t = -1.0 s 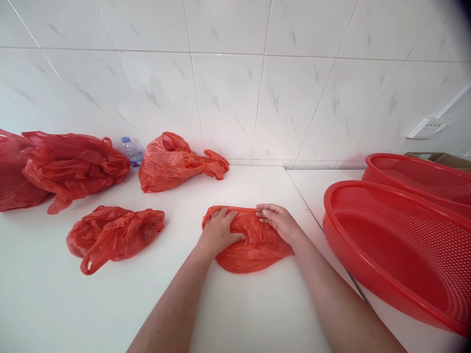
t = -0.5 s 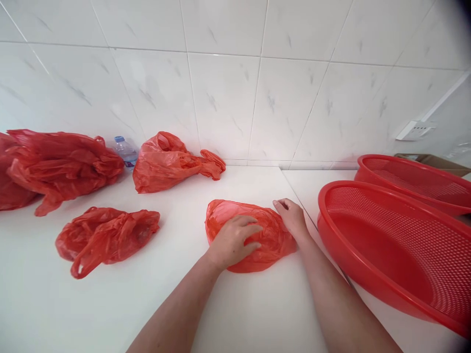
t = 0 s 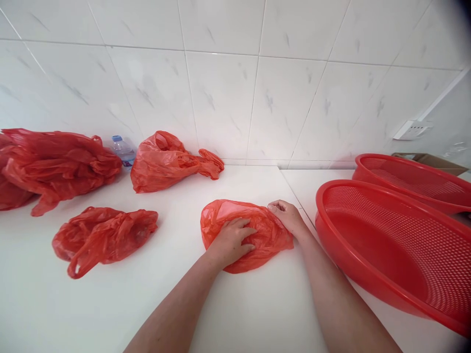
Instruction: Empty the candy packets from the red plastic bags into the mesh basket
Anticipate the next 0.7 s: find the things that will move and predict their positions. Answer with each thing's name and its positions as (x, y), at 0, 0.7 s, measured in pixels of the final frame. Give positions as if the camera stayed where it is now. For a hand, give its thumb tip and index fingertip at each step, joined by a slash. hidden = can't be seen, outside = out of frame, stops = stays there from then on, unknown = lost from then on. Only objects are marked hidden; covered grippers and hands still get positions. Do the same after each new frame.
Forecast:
left hand: (252, 246)/(259, 234) (237, 218)/(242, 211)

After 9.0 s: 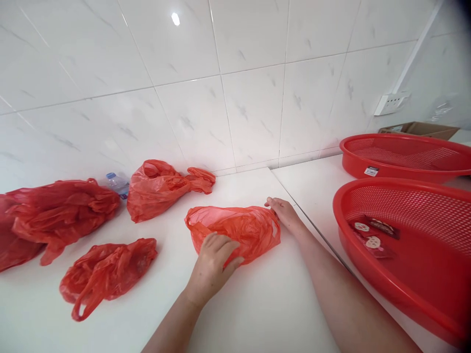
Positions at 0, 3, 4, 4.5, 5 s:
red plastic bag: (235, 232) (245, 254) (250, 258) (248, 255) (249, 254)
red candy packet with white logo: (370, 239) (362, 223) (230, 258) stops
dark red patterned candy packet: (382, 227) (366, 220) (232, 263) stops
left hand: (236, 253)/(239, 247) (211, 234)/(210, 226) (208, 235)/(209, 226) stops
right hand: (269, 200)/(267, 209) (384, 223)/(383, 230) (247, 235)/(232, 223) unknown

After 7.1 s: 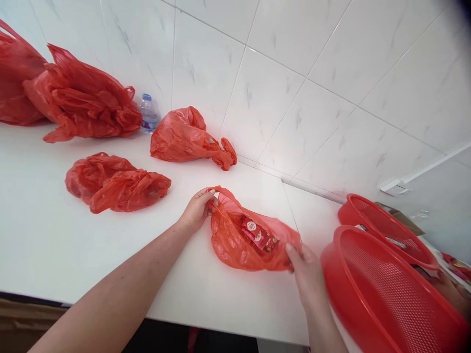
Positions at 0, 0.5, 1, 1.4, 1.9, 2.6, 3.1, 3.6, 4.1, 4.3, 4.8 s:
red plastic bag: (254, 235) (266, 223) (268, 220) (254, 218) (245, 212) (240, 217) (237, 222) (253, 218) (255, 219) (256, 216) (253, 220)
left hand: (216, 190)/(219, 192) (204, 180)/(211, 180) unknown
right hand: (289, 243)/(288, 250) (334, 206)/(335, 216) (300, 226)/(305, 211) (282, 202)/(278, 199) (256, 199)/(259, 211) (257, 200)/(248, 200) (246, 207)/(251, 212) unknown

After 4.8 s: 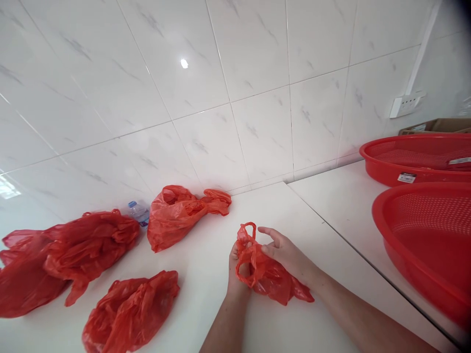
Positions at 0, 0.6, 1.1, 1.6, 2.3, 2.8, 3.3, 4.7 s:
red plastic bag: (269, 272) (277, 272) (277, 272) (277, 274) (275, 274) (280, 275) (275, 263) (266, 259)
left hand: (255, 244)/(251, 254) (273, 259)/(256, 234) (256, 246)/(261, 240) (249, 244)/(254, 238) (253, 246)/(260, 239) (253, 258)/(269, 245) (243, 255)/(252, 235) (257, 291)/(239, 272)
right hand: (262, 245)/(257, 232) (262, 244)/(267, 251) (270, 233)/(256, 246) (267, 255)/(254, 243) (270, 248)/(262, 249) (271, 240)/(263, 235) (281, 230)/(281, 224) (270, 247)/(270, 237)

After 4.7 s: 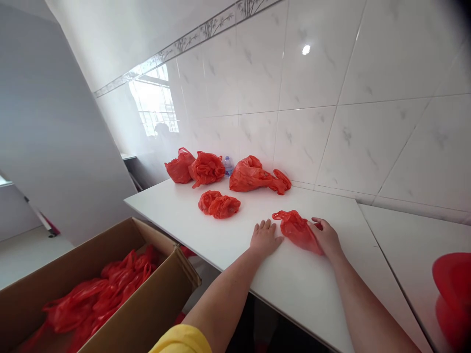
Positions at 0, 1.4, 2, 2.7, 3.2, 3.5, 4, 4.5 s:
left hand: (283, 238)/(276, 225) (280, 255)/(275, 240) (280, 258)/(276, 242) stops
right hand: (307, 223)/(310, 221) (309, 238)/(309, 239) (306, 235)/(305, 234) (305, 231)/(303, 233) (306, 230)/(304, 235) (305, 229)/(304, 235) (305, 229)/(303, 232) (306, 229)/(303, 231)

